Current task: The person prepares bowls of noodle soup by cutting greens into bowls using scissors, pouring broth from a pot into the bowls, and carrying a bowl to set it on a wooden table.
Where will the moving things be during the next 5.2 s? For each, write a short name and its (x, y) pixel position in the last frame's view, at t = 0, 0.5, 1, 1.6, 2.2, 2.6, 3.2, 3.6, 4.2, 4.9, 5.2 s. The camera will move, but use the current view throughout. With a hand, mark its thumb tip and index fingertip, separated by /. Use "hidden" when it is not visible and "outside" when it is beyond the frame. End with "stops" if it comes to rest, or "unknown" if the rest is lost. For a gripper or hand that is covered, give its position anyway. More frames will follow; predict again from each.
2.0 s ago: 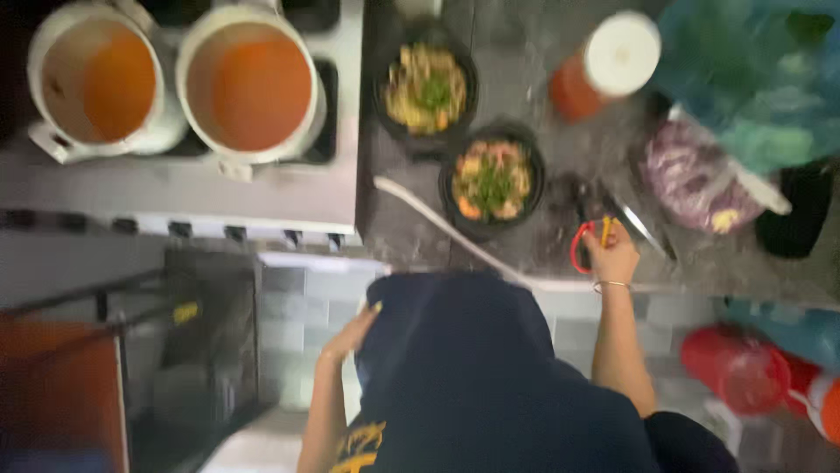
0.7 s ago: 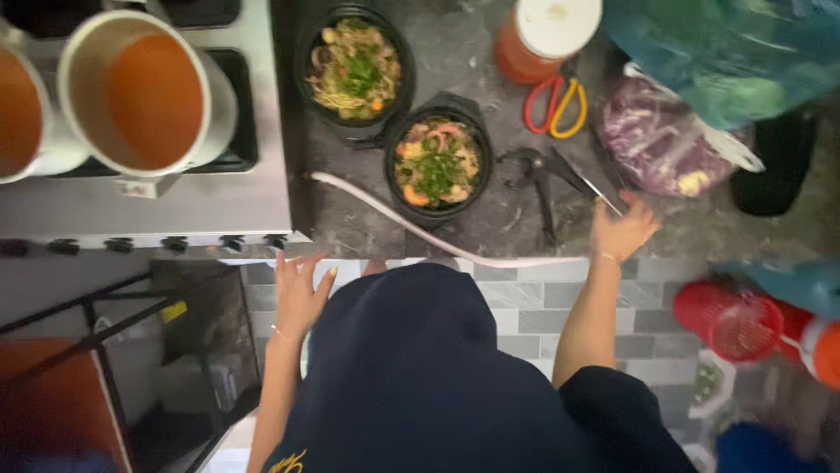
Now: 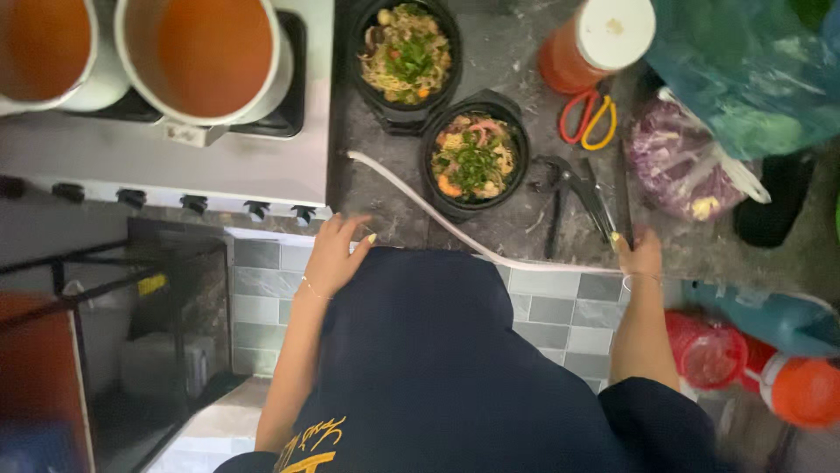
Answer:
metal tongs: (613, 200) (614, 207) (536, 209) (502, 208) (483, 218) (489, 209) (516, 185) (526, 183) (515, 208) (472, 113) (433, 96)
orange shrimp: (449, 187) (449, 187) (449, 187) (449, 187) (449, 187) (458, 185) (487, 131) (484, 128) stops
left hand: (370, 242)/(366, 219) (359, 246)/(359, 225) (364, 229)/(365, 209) (336, 230)/(340, 208) (334, 241)/(337, 217) (350, 244)/(354, 221) (363, 238)/(368, 218) (362, 242)/(367, 223) (364, 238)/(368, 221) (372, 247)/(378, 228) (359, 254)/(365, 235)
right hand: (612, 233)/(634, 229) (611, 234)/(638, 220) (559, 246)/(575, 240) (536, 233)/(560, 222) (518, 241)/(524, 213) (524, 229)/(534, 210) (548, 203)/(540, 215) (560, 219)/(564, 219) (537, 238)/(548, 227) (499, 148)/(503, 140) (452, 119)/(467, 107)

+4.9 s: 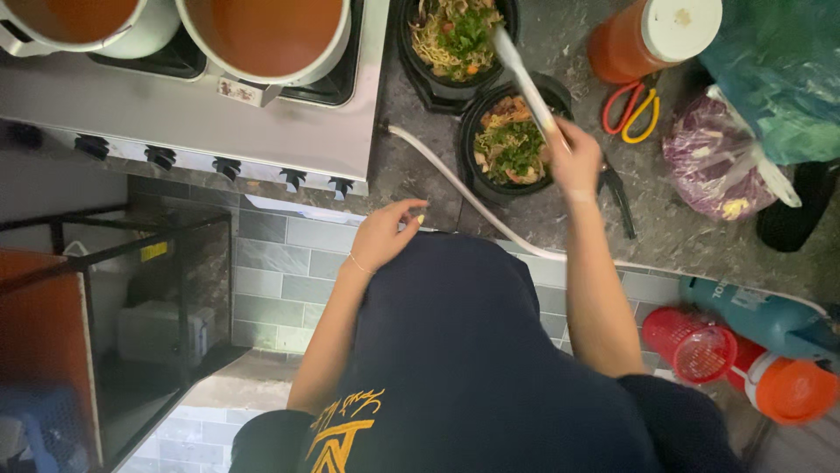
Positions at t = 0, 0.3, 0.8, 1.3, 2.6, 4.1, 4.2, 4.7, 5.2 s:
metal tongs: (529, 89) (495, 68) (503, 76) (498, 103) (626, 124) (638, 181) stops
black pot gripper: (614, 191) (614, 191) (614, 191) (614, 191) (614, 191) (613, 195) (635, 191) (440, 171) (360, 132)
left hand: (418, 221)/(423, 203) (403, 228)/(410, 209) (392, 230)/(395, 211) (400, 225)/(406, 207) (413, 224)/(392, 178) (394, 190)/(406, 181) (444, 202)/(452, 191) (468, 201)/(458, 163) (423, 175)/(403, 130)
right hand: (549, 129)/(551, 121) (508, 94)/(523, 84) (511, 106)/(530, 84) (505, 135)/(523, 113) (618, 176)/(623, 171) (600, 220)/(598, 220) (616, 225)/(617, 222) (456, 234)/(463, 161) (387, 223)/(384, 147)

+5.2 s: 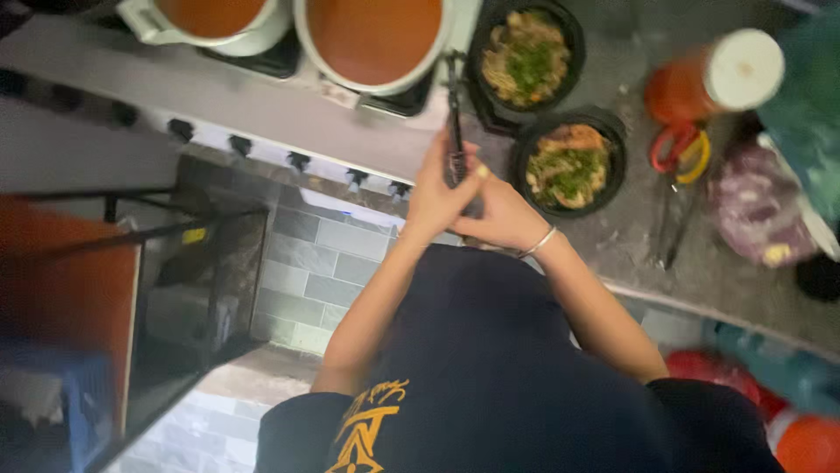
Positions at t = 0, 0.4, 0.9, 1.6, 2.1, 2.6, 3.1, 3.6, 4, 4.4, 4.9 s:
metal tongs: (673, 221) (677, 201) (698, 162) (357, 14) (387, 36) outside (472, 39) (575, 76) (659, 210) (664, 222) (664, 222)
black pot gripper: (455, 138) (440, 127) (445, 127) (415, 211) (414, 206) (404, 201) (408, 180) (420, 176) (440, 174) (455, 184) (432, 168)
black bowl of noodles with shrimp: (568, 166) (568, 166) (568, 166) (568, 166) (568, 166) (568, 166) (568, 166) (568, 166) (568, 166) (567, 161) (599, 175)
left hand: (490, 184)/(474, 142) (463, 138)/(439, 106) (469, 134)/(442, 113) (441, 243)/(437, 193) (450, 268)/(451, 204) (437, 252)/(426, 206) (436, 232)/(425, 187) (445, 227)/(432, 187) (460, 223)/(446, 184) (471, 230)/(459, 192) (466, 214)/(443, 180)
right hand: (453, 225)/(459, 155) (653, 219)/(701, 228) (669, 215)/(696, 204) (393, 20)/outside (416, 36)/(430, 18) (479, 7)/outside (513, 71)/(524, 39) (598, 139)/(613, 117) (641, 245)/(667, 240) (545, 226)/(538, 226) (650, 205)/(649, 196)

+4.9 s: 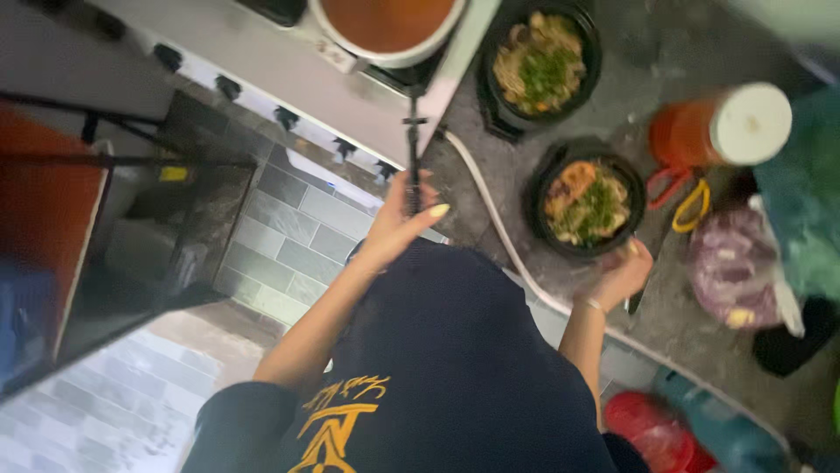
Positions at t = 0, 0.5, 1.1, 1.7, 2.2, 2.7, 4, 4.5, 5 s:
black pot gripper: (415, 158) (439, 86) (447, 88) (476, 100) (595, 161) (665, 180) (666, 156) (666, 160) (655, 154)
aluminium broth pot: (388, 13) (388, 13) outside outside (592, 47) (647, 81) (637, 63) (648, 69) (644, 68)
left hand: (442, 213)/(427, 173) (474, 126)/(463, 115) (473, 98)/(477, 118) (498, 128)/(497, 135) (617, 190)/(609, 206) (695, 205)/(693, 222) (689, 166)/(700, 180) (685, 171)/(697, 183) (672, 167)/(690, 177)
right hand: (629, 245)/(631, 235) (446, 176)/(436, 128) (451, 140)/(457, 149) (469, 170)/(470, 168) (580, 226)/(579, 222) (656, 251)/(659, 252) (657, 215)/(672, 212) (655, 221)/(676, 201) (644, 211)/(668, 195)

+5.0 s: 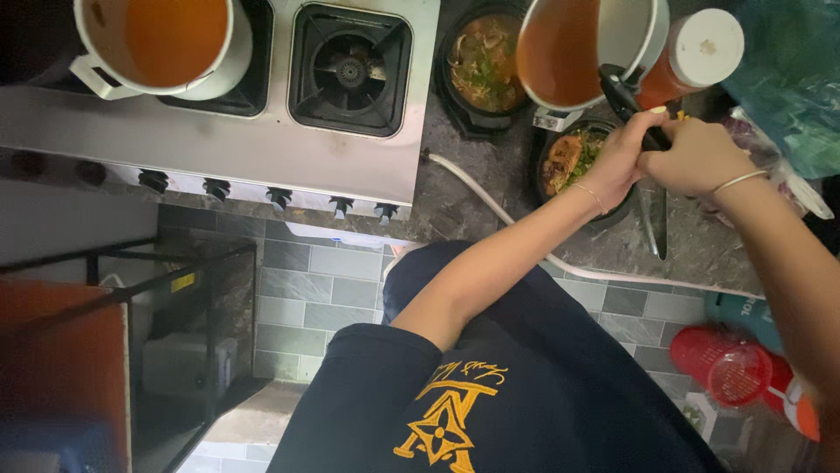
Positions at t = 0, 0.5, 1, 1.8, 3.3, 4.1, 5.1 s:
black pot gripper: (631, 109) (628, 104) (625, 105) outside (257, 90) (282, 115) (527, 265)
aluminium broth pot: (592, 39) (590, 38) (583, 41) outside outside stops
aluminium broth pot: (161, 32) (161, 32) (161, 32) (161, 32) (111, 8) outside (609, 191)
left hand: (652, 116)/(671, 118) (646, 109)/(667, 112) (656, 113)/(668, 135) (471, 151)/(474, 118) (271, 153)/(277, 132) (327, 174)/(313, 143) (515, 334)/(512, 303)
right hand: (642, 164)/(657, 141) (637, 159)/(653, 134) (638, 169)/(644, 156) (495, 66)/(503, 50) (271, 123)/(281, 130) (285, 171)/(291, 167) (497, 290)/(499, 288)

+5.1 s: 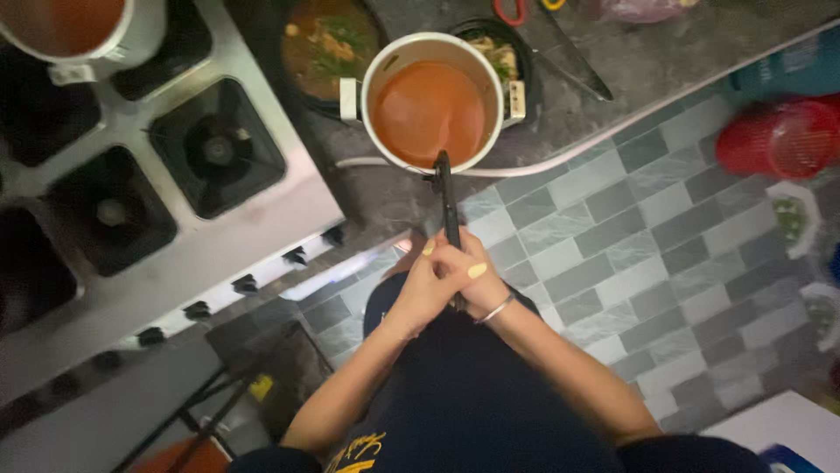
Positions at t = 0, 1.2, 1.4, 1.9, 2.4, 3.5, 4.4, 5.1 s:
black pot gripper: (448, 208) (556, 135) (548, 128) (537, 117) (539, 116) (533, 109) (540, 110) (536, 129)
aluminium broth pot: (432, 105) (580, 12) outside outside outside outside outside (477, 10)
left hand: (473, 274)/(464, 247) (424, 279)/(430, 263) (430, 287)/(433, 270) (434, 292)/(436, 277) (422, 275)/(424, 259) (402, 271)/(402, 274) (393, 274)/(393, 277) (381, 276)/(382, 275)
right hand: (435, 248)/(439, 244) (527, 169)/(542, 164) (518, 155)/(531, 152) (513, 145)/(522, 131) (517, 146)/(527, 135) (518, 143)/(529, 140) (529, 143)/(541, 143) (524, 168)/(534, 163)

